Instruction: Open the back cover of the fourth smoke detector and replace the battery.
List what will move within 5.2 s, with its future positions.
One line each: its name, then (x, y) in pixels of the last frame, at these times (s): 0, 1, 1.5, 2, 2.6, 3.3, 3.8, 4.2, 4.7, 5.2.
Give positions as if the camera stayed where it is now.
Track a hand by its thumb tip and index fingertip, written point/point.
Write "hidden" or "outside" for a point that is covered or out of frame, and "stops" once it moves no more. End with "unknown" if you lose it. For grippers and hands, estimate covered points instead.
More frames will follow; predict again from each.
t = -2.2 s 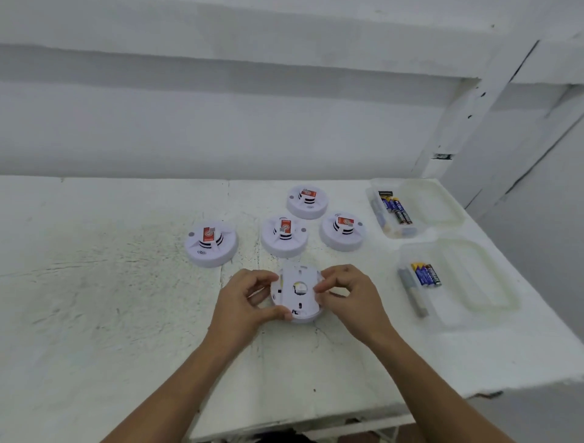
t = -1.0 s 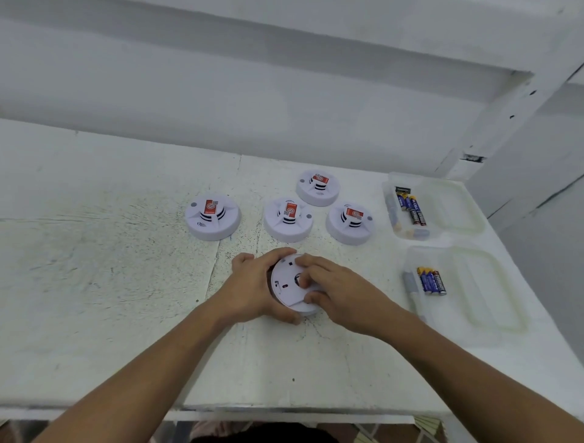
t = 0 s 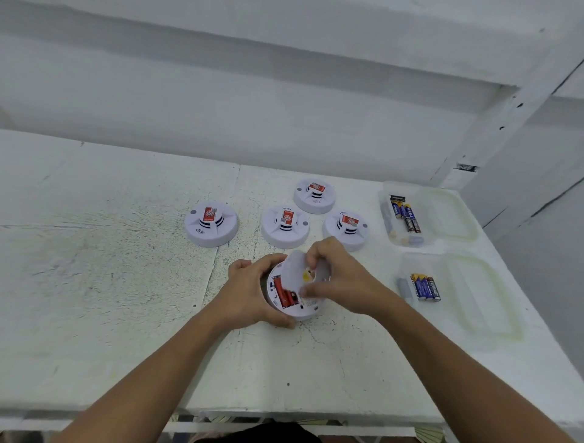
white plastic back cover: (303, 273) (349, 276) (356, 283) stops
red AA battery: (287, 293) (287, 293) (287, 293) (290, 289) (297, 279) (430, 291) (428, 319) (426, 316) hidden hidden
right hand: (299, 293)/(309, 271) (337, 263)/(339, 253) (287, 267)/(284, 270) (287, 266)/(286, 272) (291, 276)/(298, 264) (438, 295)/(447, 293) (430, 316)/(434, 317) (432, 307)/(433, 310) (351, 267)/(346, 266) (297, 296)/(292, 300)

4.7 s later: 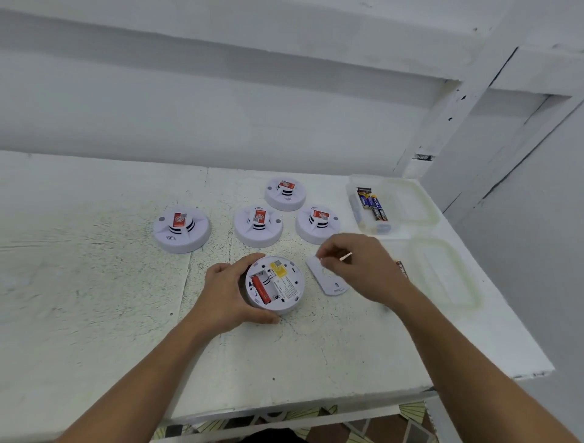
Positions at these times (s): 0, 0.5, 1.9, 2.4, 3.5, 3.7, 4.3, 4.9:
white round smoke detector: (274, 285) (269, 286) (271, 284) (275, 283) (282, 275) stops
red AA battery: (261, 290) (260, 290) (289, 263) (401, 276) (399, 292) stops
black AA battery: (382, 214) (382, 214) (382, 214) (382, 214) (382, 214) (382, 214) (374, 200) (365, 184)
left hand: (280, 318)/(267, 254) (281, 323)/(267, 253) (280, 320)/(269, 257) (281, 319)/(266, 253) (298, 307)/(274, 252) (302, 306)/(276, 250) stops
right hand: (323, 258)/(319, 258) (274, 293)/(270, 297) (290, 267)/(290, 253) (411, 283)/(403, 276) (406, 212)/(400, 215) (389, 203)/(380, 205) (375, 208)/(374, 206) (365, 184)/(353, 175)

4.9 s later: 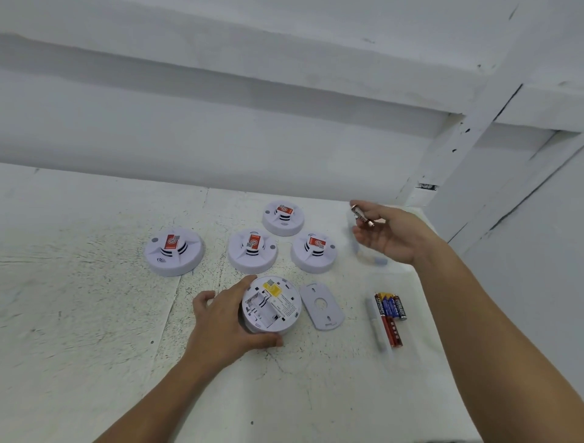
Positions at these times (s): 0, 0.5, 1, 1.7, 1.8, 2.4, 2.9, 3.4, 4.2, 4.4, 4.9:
black AA battery: (362, 216) (289, 272) (269, 310) (263, 317) stops
black AA battery: (376, 244) (376, 244) (376, 244) (376, 244) (376, 244) (376, 244) (376, 244) (376, 244) (373, 225) (372, 220) (370, 208)
left hand: (290, 344)/(261, 274) (290, 347)/(268, 282) (271, 343)/(260, 277) (273, 337)/(260, 278) (272, 337)/(259, 278) (271, 334)/(259, 278) (272, 331)/(259, 278) (273, 336)/(262, 278) (280, 338)/(271, 274) (279, 338)/(272, 279) (277, 338)/(265, 278)
right hand: (362, 216)/(350, 206) (292, 272)/(292, 270) (269, 313)/(267, 310) (270, 321)/(263, 313) (270, 323)/(262, 314) (268, 323)/(260, 311) (274, 326)/(265, 324) (265, 302)/(256, 310) (378, 234)/(376, 233) (377, 234)/(376, 237) (370, 208)/(365, 199)

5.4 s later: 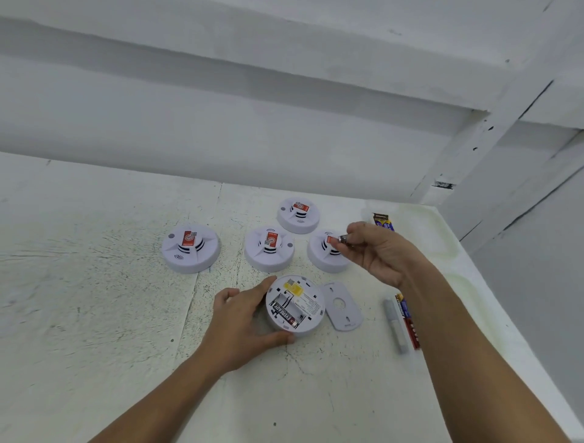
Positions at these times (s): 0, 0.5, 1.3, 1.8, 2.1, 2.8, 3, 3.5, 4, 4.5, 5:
white plastic back cover: (340, 306) (340, 306) hidden hidden hidden hidden hidden (335, 300) (334, 281) (294, 310) (295, 310)
black AA battery: (345, 238) (303, 279) (289, 300) (289, 307) (290, 307) (291, 306) (290, 307) (288, 313) (288, 313) hidden hidden
left hand: (301, 339)/(283, 274) (306, 342)/(280, 268) (314, 338)/(289, 276) (314, 336)/(285, 281) (314, 337)/(285, 282) (313, 338)/(285, 278) (312, 340)/(285, 277) (306, 351)/(285, 277) (298, 358)/(287, 276) (291, 351)/(284, 280) (290, 349)/(284, 279)
right hand: (344, 240)/(349, 232) (296, 277)/(294, 263) (285, 300)/(283, 289) (282, 308)/(281, 293) (283, 296)/(284, 291) (285, 290)/(286, 270) (286, 288)/(290, 266) (325, 311)/(338, 310) (332, 292)/(335, 290) (307, 319)/(302, 313) (312, 319)/(280, 310)

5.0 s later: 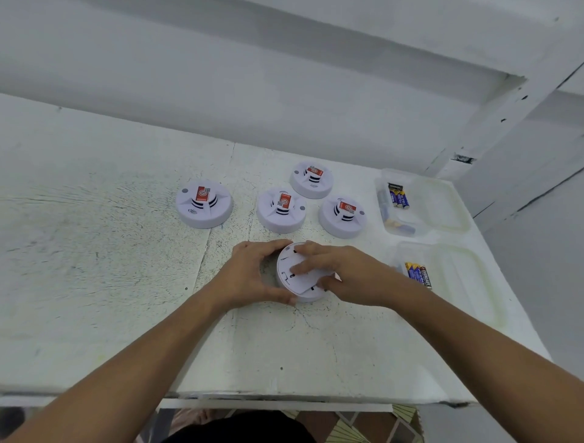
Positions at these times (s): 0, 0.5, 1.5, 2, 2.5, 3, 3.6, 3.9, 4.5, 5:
white round smoke detector: (304, 271) (303, 270) (302, 272) (305, 272) (304, 251) stops
left hand: (300, 304)/(296, 239) (301, 306)/(298, 242) (300, 304)/(294, 244) (307, 298)/(300, 248) (280, 255)/(290, 238) (278, 257)/(285, 245) (276, 256)/(285, 245) (277, 258)/(286, 245) (284, 260)/(288, 245) (285, 260)/(288, 246)
right hand: (321, 278)/(291, 268) (309, 278)/(290, 266) (306, 280)/(289, 264) (312, 298)/(305, 261) (326, 250)/(321, 230) (324, 251)/(320, 236) (325, 252)/(321, 239) stops

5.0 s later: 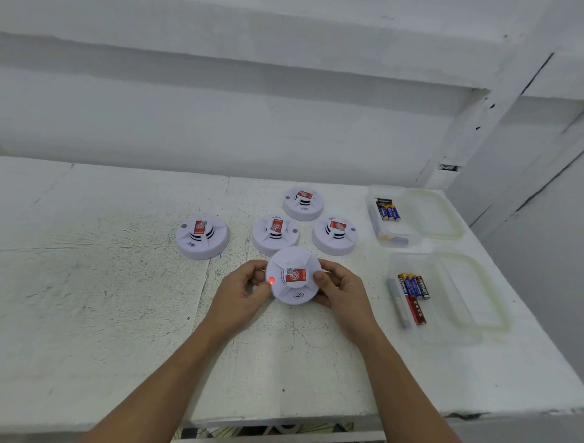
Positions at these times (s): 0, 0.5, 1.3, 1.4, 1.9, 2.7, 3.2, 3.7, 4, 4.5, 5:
white round smoke detector: (294, 275) (294, 276) (294, 275) (294, 275) (293, 275) (295, 275) (295, 277) (258, 210) (237, 186) (236, 193) (237, 199)
left hand: (277, 281)/(281, 267) (275, 282)/(280, 268) (275, 281)/(280, 268) (274, 281)/(280, 269) (276, 280)/(280, 268) (275, 280)/(280, 268) (280, 279)/(281, 267) (239, 199)/(240, 193) (222, 177)/(221, 174) (222, 188)/(223, 192) (224, 186)/(218, 177)
right hand: (316, 272)/(311, 260) (315, 271)/(310, 259) (316, 271)/(312, 260) (316, 271)/(312, 260) (316, 272)/(311, 261) (316, 273)/(311, 261) (316, 276)/(313, 265) (275, 208)/(278, 202) (249, 186)/(256, 181) (250, 191)/(255, 193) (251, 191)/(256, 190)

